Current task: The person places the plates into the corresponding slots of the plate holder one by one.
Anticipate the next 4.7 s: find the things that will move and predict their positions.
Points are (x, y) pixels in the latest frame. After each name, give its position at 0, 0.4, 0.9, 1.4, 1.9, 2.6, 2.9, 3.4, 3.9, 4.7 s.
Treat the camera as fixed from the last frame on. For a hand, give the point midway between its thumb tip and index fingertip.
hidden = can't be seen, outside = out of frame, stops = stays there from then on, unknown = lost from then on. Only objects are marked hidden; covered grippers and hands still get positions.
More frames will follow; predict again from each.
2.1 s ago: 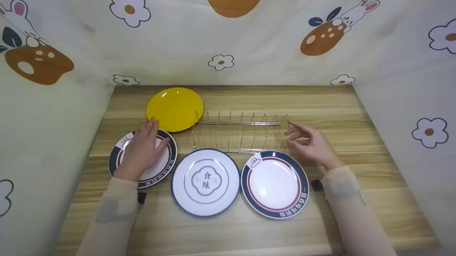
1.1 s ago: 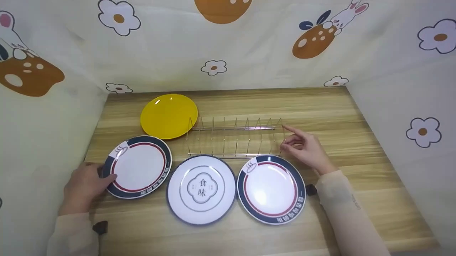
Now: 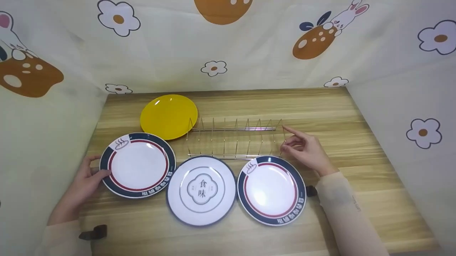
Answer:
white plate with navy and red rim: (138, 165) (136, 164) (135, 162) (141, 143) (154, 119) (175, 115) (171, 114) (182, 115) (189, 117) (194, 125)
left hand: (103, 164) (101, 160) (103, 160) (111, 142) (126, 119) (153, 108) (152, 105) (165, 104) (182, 106) (190, 109)

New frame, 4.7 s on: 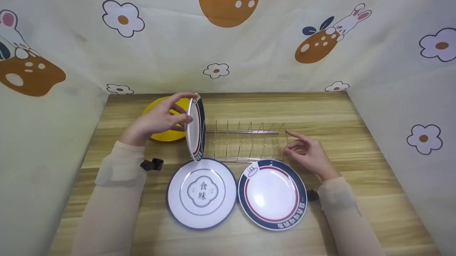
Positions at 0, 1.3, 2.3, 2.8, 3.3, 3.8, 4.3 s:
left hand: (192, 110) (147, 111) (140, 122) (143, 126) (143, 129) (139, 123) (139, 121)

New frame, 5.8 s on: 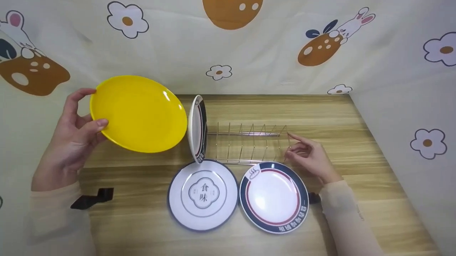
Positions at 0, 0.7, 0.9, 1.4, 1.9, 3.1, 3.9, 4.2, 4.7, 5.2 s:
yellow plate: (139, 114) (168, 120) (179, 121) (193, 125) (199, 136) (212, 144) (218, 129) (218, 129) (215, 129) (208, 130)
left hand: (97, 107) (134, 114) (152, 115) (179, 114) (187, 122) (213, 132) (221, 121) (221, 121) (215, 124) (199, 124)

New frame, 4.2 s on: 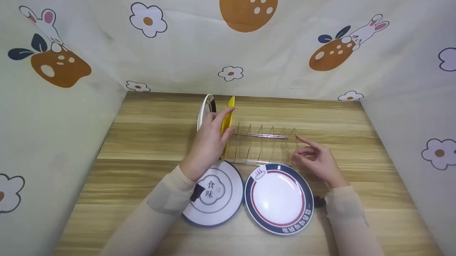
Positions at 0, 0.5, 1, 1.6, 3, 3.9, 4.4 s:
yellow plate: (227, 128) (223, 128) (217, 128) stops
left hand: (231, 119) (225, 122) (210, 121) (166, 143) (177, 183) (184, 187) (187, 187)

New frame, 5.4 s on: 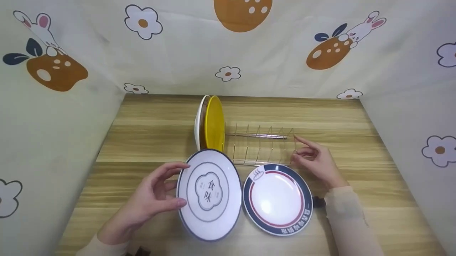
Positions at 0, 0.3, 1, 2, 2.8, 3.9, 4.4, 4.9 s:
white plate with Chinese characters in center: (209, 194) (212, 185) (218, 152) (230, 141) (234, 131) (227, 129) stops
left hand: (185, 186) (192, 182) (210, 154) (233, 131) (237, 116) (240, 138) (245, 174) (240, 183)

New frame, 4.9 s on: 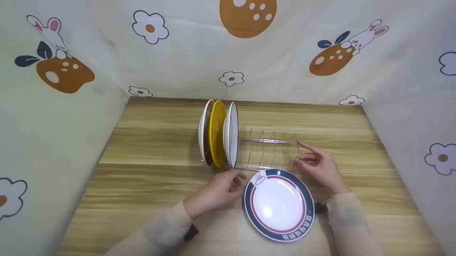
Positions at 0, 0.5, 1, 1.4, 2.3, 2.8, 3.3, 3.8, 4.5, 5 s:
white plate with navy and red rim: (278, 205) (279, 205) (279, 204) (279, 204) (274, 203) (254, 176) (233, 134) (233, 136) (239, 140) (245, 148)
left hand: (242, 188) (252, 191) (255, 190) (255, 191) (258, 186) (241, 167) (221, 133) (224, 135) (234, 138) (249, 144)

